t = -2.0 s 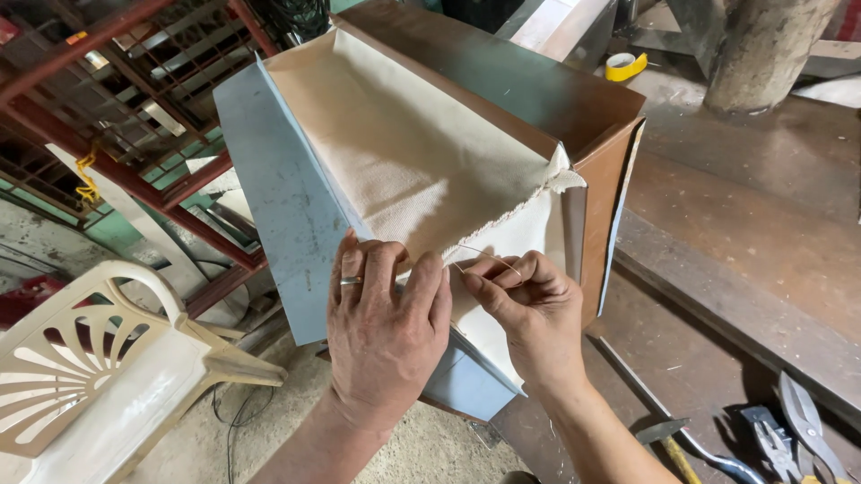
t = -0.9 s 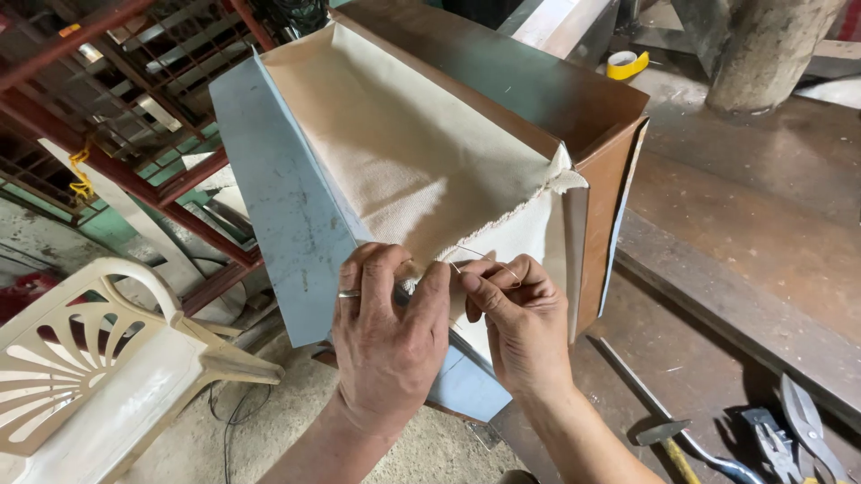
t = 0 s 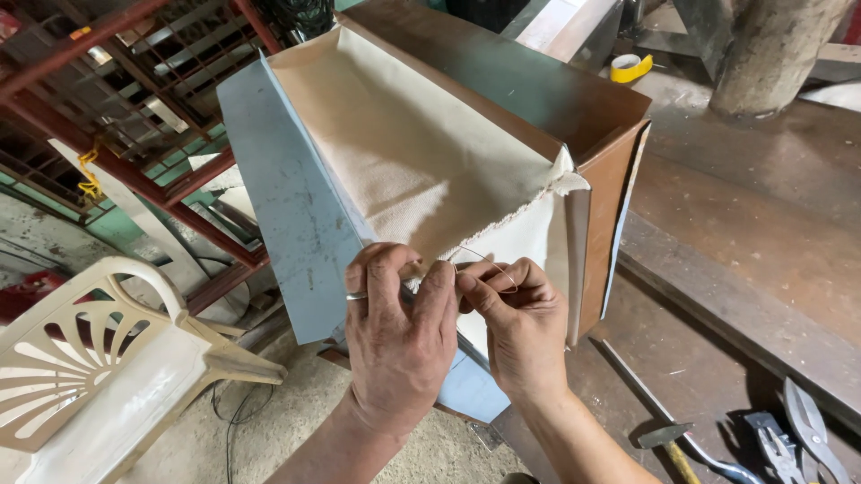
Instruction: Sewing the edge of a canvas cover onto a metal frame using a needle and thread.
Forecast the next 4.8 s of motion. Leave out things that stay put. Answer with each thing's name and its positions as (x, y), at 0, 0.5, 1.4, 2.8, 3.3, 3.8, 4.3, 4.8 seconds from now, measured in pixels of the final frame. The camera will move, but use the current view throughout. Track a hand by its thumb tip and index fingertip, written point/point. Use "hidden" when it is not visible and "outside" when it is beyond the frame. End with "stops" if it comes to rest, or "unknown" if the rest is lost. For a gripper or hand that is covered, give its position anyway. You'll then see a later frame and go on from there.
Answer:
right hand: (471, 288)/(492, 296) (461, 277)/(454, 261) (465, 286)/(459, 285) (455, 278)/(448, 275) (453, 277)/(449, 274) (456, 281)/(451, 275) (453, 275)/(449, 268) (450, 273)/(445, 268)

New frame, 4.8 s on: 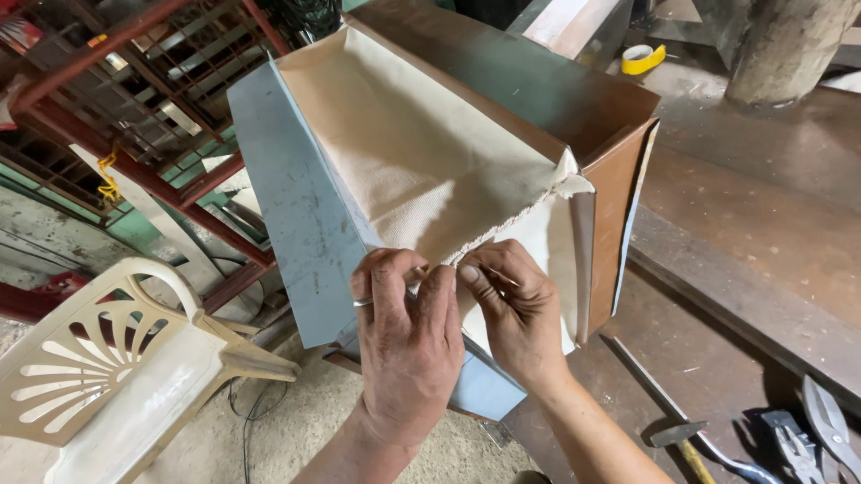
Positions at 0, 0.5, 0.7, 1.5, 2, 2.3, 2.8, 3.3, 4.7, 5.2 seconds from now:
thin metal sewing wire (needle and thread): (482, 266) (482, 270) (482, 269) (492, 269) (487, 269) (482, 266) (474, 265) (456, 258) (407, 280) (407, 278)
left hand: (453, 275)/(449, 275) (451, 280)/(450, 275) (449, 281)/(447, 279) (449, 274)/(437, 276) (450, 279)/(442, 276) (445, 275)/(434, 274) (446, 275)/(436, 274) (450, 262)/(430, 265) (389, 236)/(385, 238) (401, 274)/(400, 282)
right hand: (461, 275)/(456, 270) (464, 279)/(458, 269) (466, 283)/(465, 276) (461, 280)/(462, 280) (457, 276)/(459, 275) (462, 285)/(463, 278) (459, 280)/(462, 266) (454, 282)/(452, 277) (472, 270)/(457, 255) (473, 257)/(467, 252)

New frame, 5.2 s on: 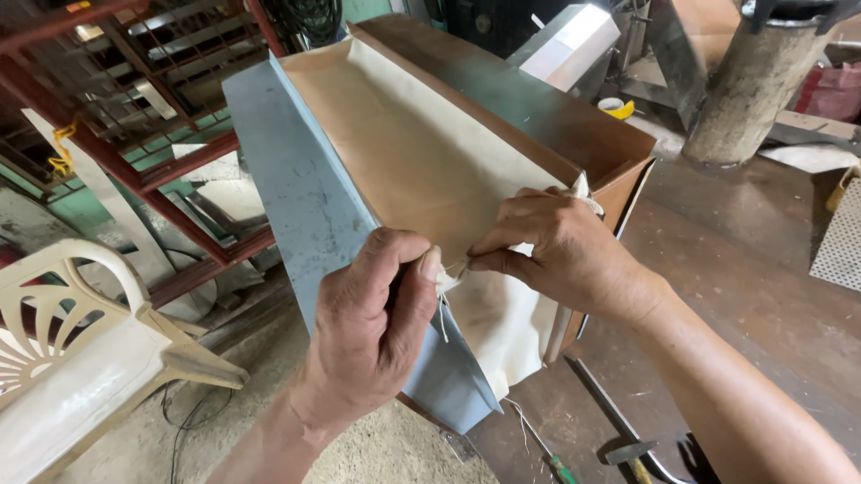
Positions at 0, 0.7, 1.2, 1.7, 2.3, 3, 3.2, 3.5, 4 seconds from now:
thin metal sewing wire (needle and thread): (443, 270) (445, 286) hidden hidden (459, 240) (462, 251) (463, 254) (465, 259) (521, 288)
left hand: (436, 267)/(436, 273) (405, 313)/(418, 281) (376, 290)/(446, 260) (417, 307)/(436, 266) (437, 248)/(454, 229) (516, 264)/(516, 228) (477, 251)/(446, 276) (444, 256)/(435, 295) (472, 317)/(467, 280)
right hand: (480, 266)/(477, 260) (714, 247)/(745, 219) (540, 241)/(563, 226) (541, 237)/(550, 213) (540, 225)/(550, 213) (458, 288)/(463, 299) (450, 277)/(452, 285) (457, 271)/(459, 280) (568, 302)/(582, 295)

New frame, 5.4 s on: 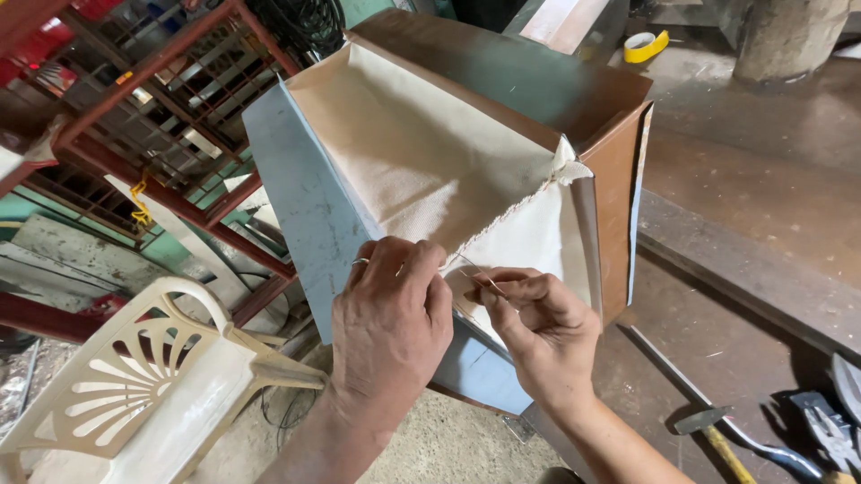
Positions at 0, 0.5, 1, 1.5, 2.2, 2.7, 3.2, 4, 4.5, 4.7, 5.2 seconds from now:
thin metal sewing wire (needle and thread): (482, 274) (480, 278) (474, 279) (450, 281) (447, 268) (445, 267) (441, 261) (448, 265) stops
left hand: (432, 271)/(438, 258) (441, 272)/(432, 261) (440, 272)/(434, 257) (439, 279)/(427, 277) (434, 273)/(422, 264) (427, 274)/(414, 252) (428, 276)/(419, 277) (430, 273)/(421, 260) (434, 269)/(426, 266) (440, 273)/(430, 272) (435, 274)/(423, 274)
right hand: (490, 309)/(498, 301) (472, 297)/(487, 299) (467, 291)/(486, 298) (467, 282)/(478, 292) (444, 279)/(451, 284) (442, 286)/(444, 277) (436, 275)/(436, 271) (448, 289)/(446, 278) (447, 283)/(446, 278) (444, 278)/(444, 278) (452, 286)/(450, 279)

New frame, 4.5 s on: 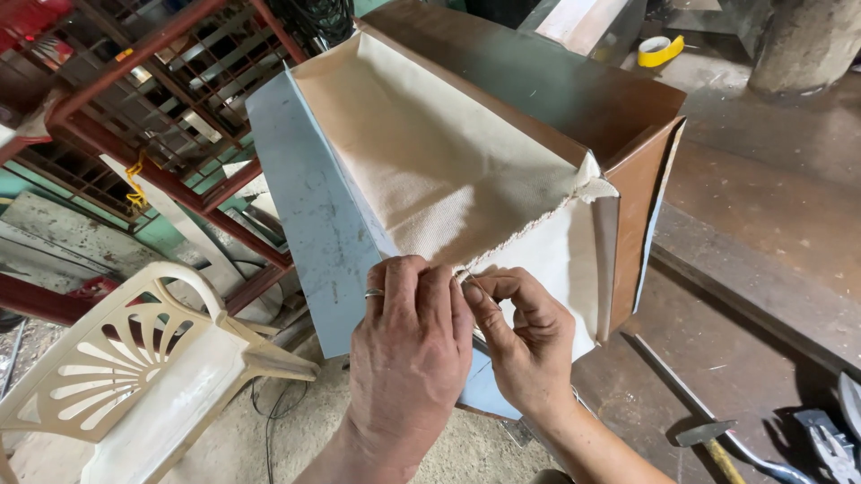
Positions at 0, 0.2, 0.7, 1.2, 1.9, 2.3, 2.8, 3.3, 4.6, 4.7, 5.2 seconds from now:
thin metal sewing wire (needle and thread): (468, 276) (469, 276) (468, 280) (466, 275) (439, 266) (420, 268) (439, 281) hidden (437, 275) (437, 275) (471, 219)
left hand: (458, 288)/(450, 284) (465, 293)/(455, 292) (459, 293)/(447, 294) (449, 277)/(432, 271) (426, 254)/(420, 262) (400, 258)/(397, 255) (415, 289)/(418, 283) (418, 316)/(423, 315) (337, 291)/(376, 239) (293, 314)/(363, 218) (464, 269)/(443, 249)
right hand: (469, 302)/(469, 296) (466, 297)/(466, 296) (475, 305)/(474, 298) (474, 305)/(464, 292) (481, 297)/(458, 263) (469, 278)/(456, 267) (467, 279)/(476, 259) (477, 267)/(475, 257) (501, 297)/(479, 266) (470, 322)/(460, 266) (456, 244)/(459, 241)

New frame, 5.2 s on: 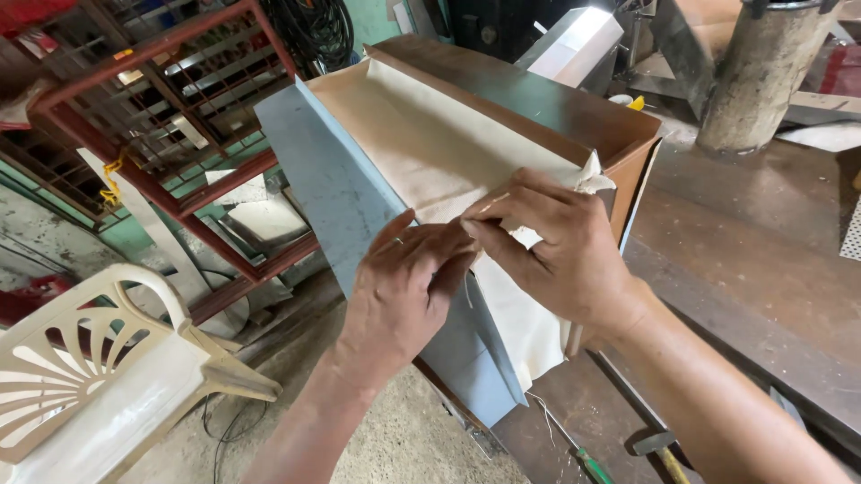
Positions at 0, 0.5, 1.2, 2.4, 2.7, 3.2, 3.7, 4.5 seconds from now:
thin metal sewing wire (needle and thread): (484, 208) (508, 260) (502, 294) (478, 292) (478, 289) stops
left hand: (470, 256)/(459, 232) (468, 267)/(484, 251) (463, 277)/(465, 263) (446, 289)/(445, 278) (446, 293)/(451, 277) (442, 292)/(443, 276) (441, 288)/(438, 277) (444, 284)/(437, 270)
right hand: (473, 227)/(476, 223) (537, 283)/(590, 314) (530, 318)/(528, 313) (480, 312)/(493, 318) (480, 311)/(492, 315) (471, 304)/(486, 309) stops

